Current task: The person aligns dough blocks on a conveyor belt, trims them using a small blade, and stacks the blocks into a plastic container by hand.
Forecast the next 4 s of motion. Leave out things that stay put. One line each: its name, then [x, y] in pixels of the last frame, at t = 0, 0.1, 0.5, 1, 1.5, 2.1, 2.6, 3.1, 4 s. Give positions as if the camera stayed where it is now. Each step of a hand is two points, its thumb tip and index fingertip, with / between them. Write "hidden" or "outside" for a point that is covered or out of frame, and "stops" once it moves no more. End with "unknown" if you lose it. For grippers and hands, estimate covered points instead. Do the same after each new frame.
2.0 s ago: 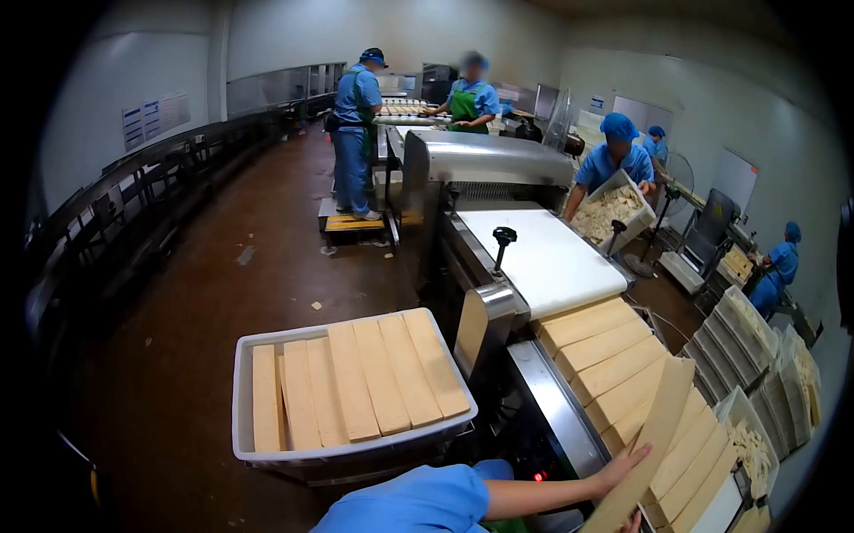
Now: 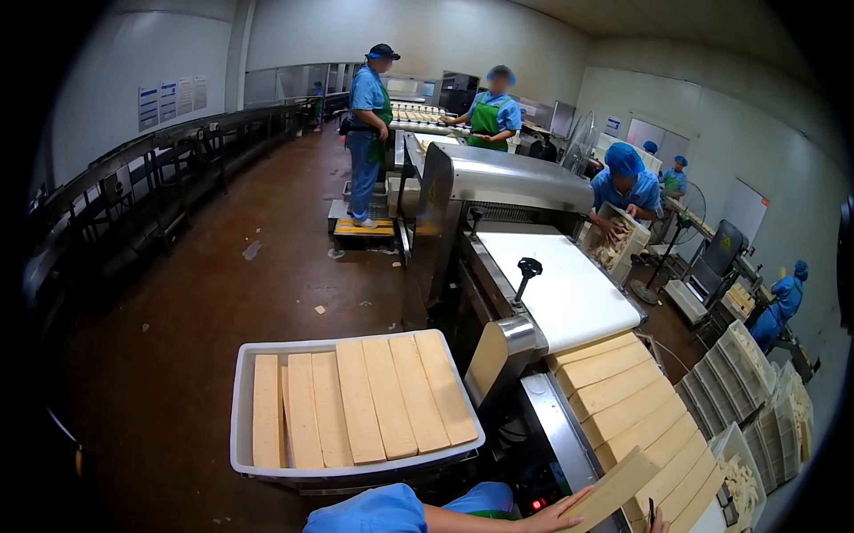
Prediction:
long pale dough block: hidden hidden [607, 491] [603, 493] [585, 489] [618, 451] [624, 497] [616, 448] [316, 388]
small metal blade: [651, 510] [651, 503] [652, 487] [638, 503] outside outside [687, 440] outside outside
right hand: [649, 526]/[659, 512] [653, 516]/[661, 501] [653, 499]/[660, 485] [641, 512]/[645, 499] outside/[584, 530] outside/[652, 528] [702, 469]/[712, 457] outside unknown

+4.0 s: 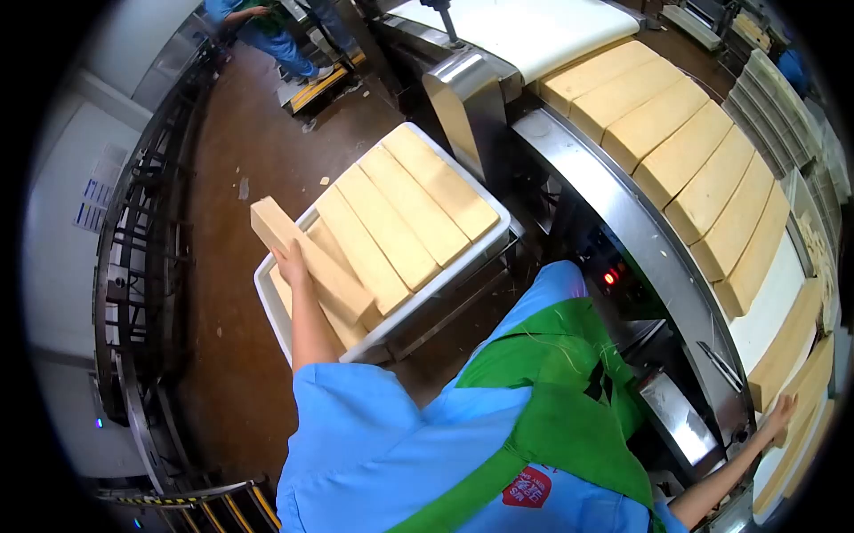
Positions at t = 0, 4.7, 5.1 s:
left hand: [291, 236]/[272, 242] outside outside
right hand: [786, 395]/[795, 394] [773, 368]/[787, 358] [763, 348]/[780, 337]

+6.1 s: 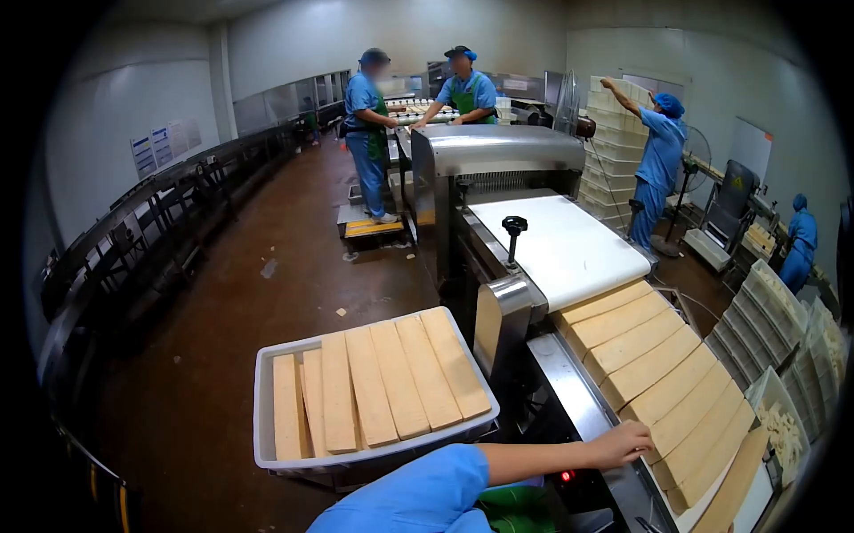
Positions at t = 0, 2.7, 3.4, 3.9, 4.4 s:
long pale dough block: hidden [735, 428] [735, 476] hidden hidden

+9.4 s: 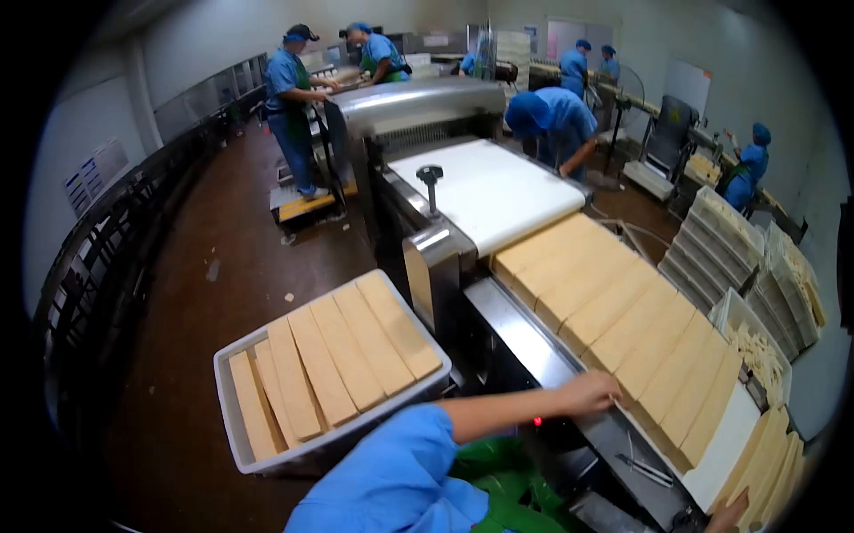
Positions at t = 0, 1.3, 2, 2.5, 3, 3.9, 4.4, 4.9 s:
long pale dough block: hidden hidden hidden [720, 470] [627, 339] [271, 363] [275, 383] [278, 377]

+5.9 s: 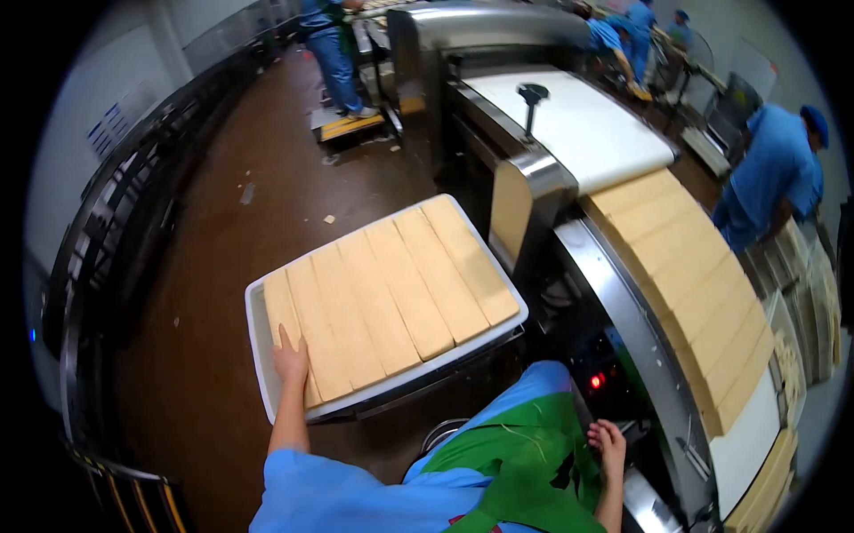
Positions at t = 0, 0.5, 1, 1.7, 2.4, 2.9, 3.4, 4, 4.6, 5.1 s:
long pale dough block: [286, 333] [312, 313] [312, 313] [312, 313] hidden hidden hidden hidden hidden hidden
long pale dough block: hidden [759, 474] [759, 474] [759, 474] [759, 474] [760, 447] [775, 464] [761, 460] [756, 494] [758, 467]
left hand: [303, 341]/[278, 324] [403, 299]/[387, 277] [435, 281]/[422, 257] [436, 280]/[420, 255] [504, 319]/[507, 299] [702, 397]/[703, 395] [703, 401]/[705, 397] [704, 401]/[705, 399] [708, 417]/[709, 415] [708, 416]/[708, 415]
right hand: [603, 428]/[600, 421] [614, 408]/[612, 408] [605, 379]/[604, 378] [580, 360]/[578, 354] [741, 454]/[755, 449] [743, 479]/[756, 482] [760, 451]/[773, 455] [741, 483]/[760, 480] unknown

